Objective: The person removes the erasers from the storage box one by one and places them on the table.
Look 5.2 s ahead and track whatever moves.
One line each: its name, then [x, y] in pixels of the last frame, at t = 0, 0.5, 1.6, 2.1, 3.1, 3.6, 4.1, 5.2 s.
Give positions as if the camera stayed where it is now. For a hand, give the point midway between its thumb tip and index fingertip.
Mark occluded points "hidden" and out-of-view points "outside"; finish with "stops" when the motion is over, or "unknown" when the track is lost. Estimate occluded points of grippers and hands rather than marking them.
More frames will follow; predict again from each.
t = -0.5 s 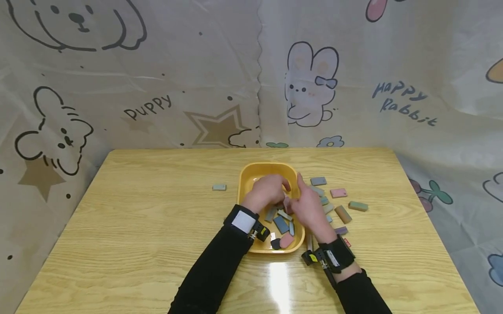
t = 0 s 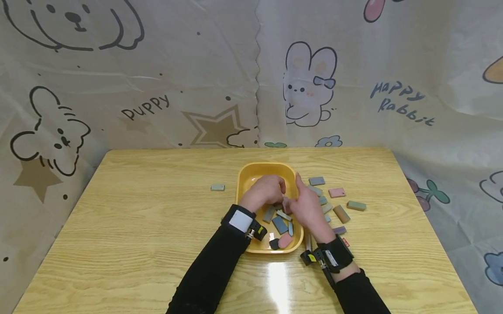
mauve eraser: [286, 205] [286, 205] [286, 205] [286, 205] [279, 191] [215, 178] [200, 194] [202, 200]
left hand: [276, 195] [268, 188] [227, 182] [281, 188] [273, 197] [215, 180] [199, 192] [276, 187]

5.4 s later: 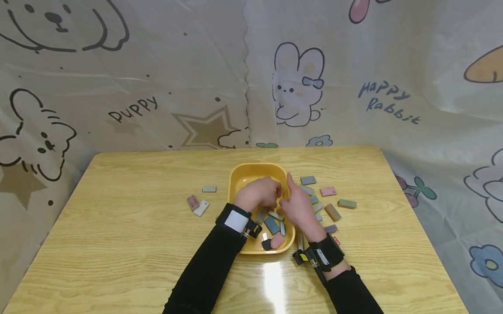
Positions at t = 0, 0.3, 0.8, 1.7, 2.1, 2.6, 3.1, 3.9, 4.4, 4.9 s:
brown eraser: [272, 199] [275, 195] [225, 177] [217, 199] stops
left hand: [269, 199] [269, 197] [223, 181] [219, 180] [254, 186] [260, 212] [242, 198] [218, 211] [246, 183] [270, 213]

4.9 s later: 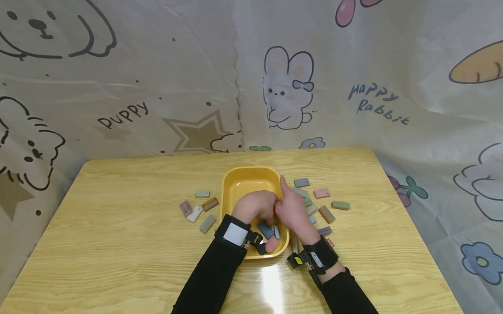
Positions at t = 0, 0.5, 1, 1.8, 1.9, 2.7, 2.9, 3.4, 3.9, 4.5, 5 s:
blue eraser: [266, 230] [266, 230] [266, 230] [266, 230] [266, 230] [266, 230] [264, 230] [255, 215] [245, 199] [196, 229] [192, 230]
left hand: [264, 216] [252, 205] [202, 188] [195, 181] [208, 176] [262, 221] [261, 225] [258, 220] [239, 202] [195, 229] [205, 214]

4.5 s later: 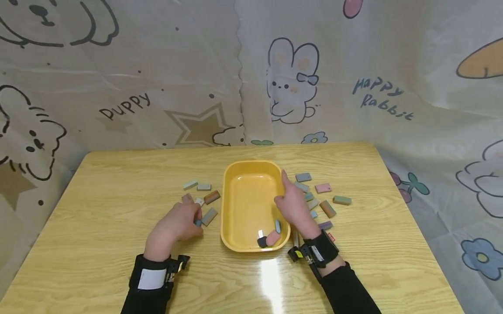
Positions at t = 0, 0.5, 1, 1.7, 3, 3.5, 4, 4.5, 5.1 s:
pink eraser: [273, 238] [273, 238] [273, 238] [275, 239] hidden [203, 246] stops
left hand: [197, 222] [207, 207] [268, 226] [266, 236] [201, 247] [212, 230] [264, 228] stops

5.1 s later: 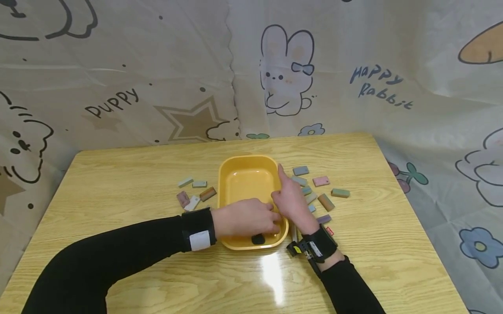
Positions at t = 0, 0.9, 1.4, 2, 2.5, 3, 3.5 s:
black eraser: [258, 239] [258, 239] [258, 239] [258, 239] [261, 241] [235, 231] [206, 220]
left hand: [263, 226] [188, 234] [191, 226] [254, 223] [259, 238] [249, 228] [204, 221]

